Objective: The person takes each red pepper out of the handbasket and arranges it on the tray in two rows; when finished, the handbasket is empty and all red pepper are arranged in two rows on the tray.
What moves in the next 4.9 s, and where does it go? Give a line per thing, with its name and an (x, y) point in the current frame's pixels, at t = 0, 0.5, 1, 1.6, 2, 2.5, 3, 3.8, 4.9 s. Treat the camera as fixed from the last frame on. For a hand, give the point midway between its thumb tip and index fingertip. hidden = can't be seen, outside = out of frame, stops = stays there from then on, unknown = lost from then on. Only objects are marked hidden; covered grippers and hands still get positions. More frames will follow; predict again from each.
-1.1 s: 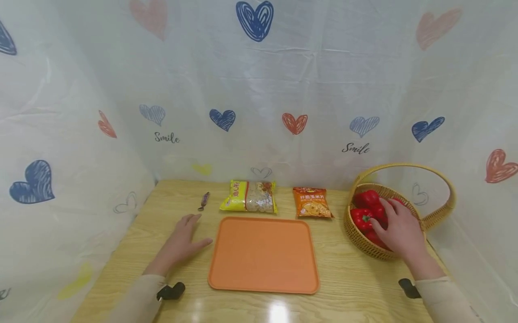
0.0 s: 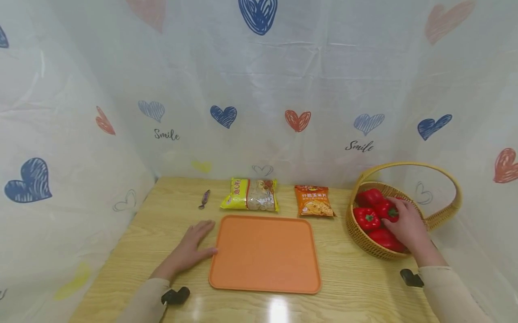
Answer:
red bell pepper: (388, 211) (389, 211) (392, 210) (394, 210) (393, 212) (386, 215) (374, 214) (344, 219) (304, 224)
right hand: (387, 211) (386, 212) (390, 211) (390, 210) (389, 211) (380, 211) (371, 214) (340, 219) (299, 224)

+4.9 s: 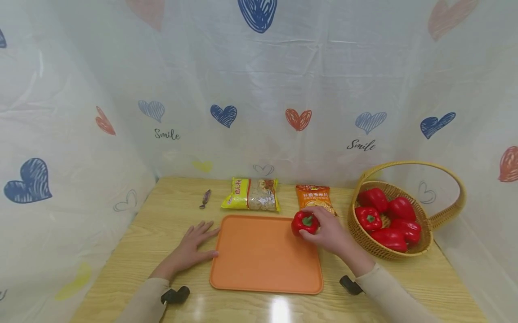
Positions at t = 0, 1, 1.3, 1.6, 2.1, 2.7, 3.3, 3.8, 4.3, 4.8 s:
red bell pepper: (305, 223) (271, 223) (262, 222) (254, 219) (241, 219) (235, 219) stops
right hand: (300, 224) (265, 224) (256, 223) (247, 219) (235, 220) (229, 219) (228, 216) (232, 216) (242, 218) (255, 221)

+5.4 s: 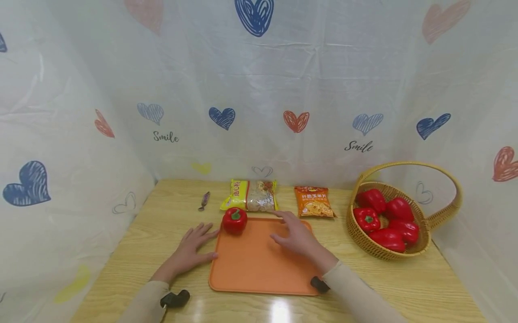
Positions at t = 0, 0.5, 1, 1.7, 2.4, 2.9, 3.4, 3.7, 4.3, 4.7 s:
right hand: (268, 226) (279, 227) (296, 226) (328, 222) (360, 217) (364, 214) (362, 215) stops

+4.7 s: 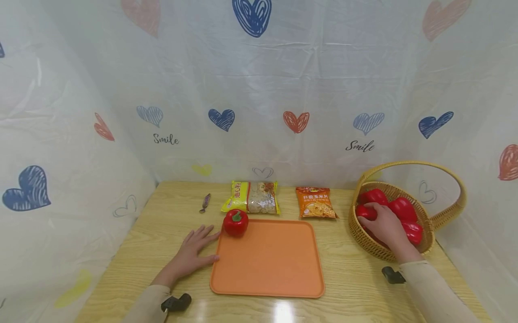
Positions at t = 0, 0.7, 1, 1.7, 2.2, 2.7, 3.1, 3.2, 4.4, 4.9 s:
red bell pepper: (367, 213) (369, 210) (369, 211) (369, 211) (366, 211) (353, 214) (339, 216) (334, 216) (287, 225) (274, 225)
right hand: (361, 216) (365, 213) (366, 212) (367, 213) (364, 213) (351, 214) (338, 215) (333, 216) (283, 226) (269, 228)

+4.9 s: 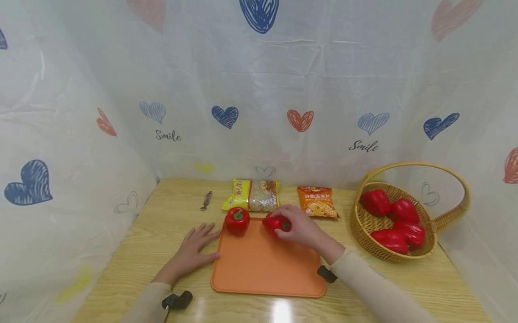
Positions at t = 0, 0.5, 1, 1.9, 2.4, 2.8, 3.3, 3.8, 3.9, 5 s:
red bell pepper: (276, 224) (269, 225) (267, 224) (263, 222) stops
right hand: (271, 227) (263, 227) (260, 225) (256, 221) (255, 221) (257, 220) (257, 221) (261, 220) (263, 220) (297, 224)

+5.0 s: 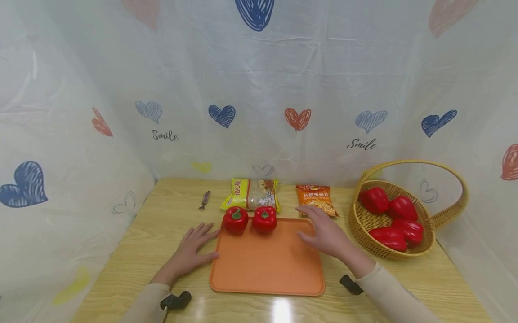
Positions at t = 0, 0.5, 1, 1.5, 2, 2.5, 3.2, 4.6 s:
red bell pepper: (388, 238) (388, 238) (388, 238) (388, 238) (388, 235) (380, 229) (378, 227) (374, 219)
right hand: (296, 223) (317, 226) (347, 226) (377, 230) (392, 232) (378, 222) (379, 221) (367, 218)

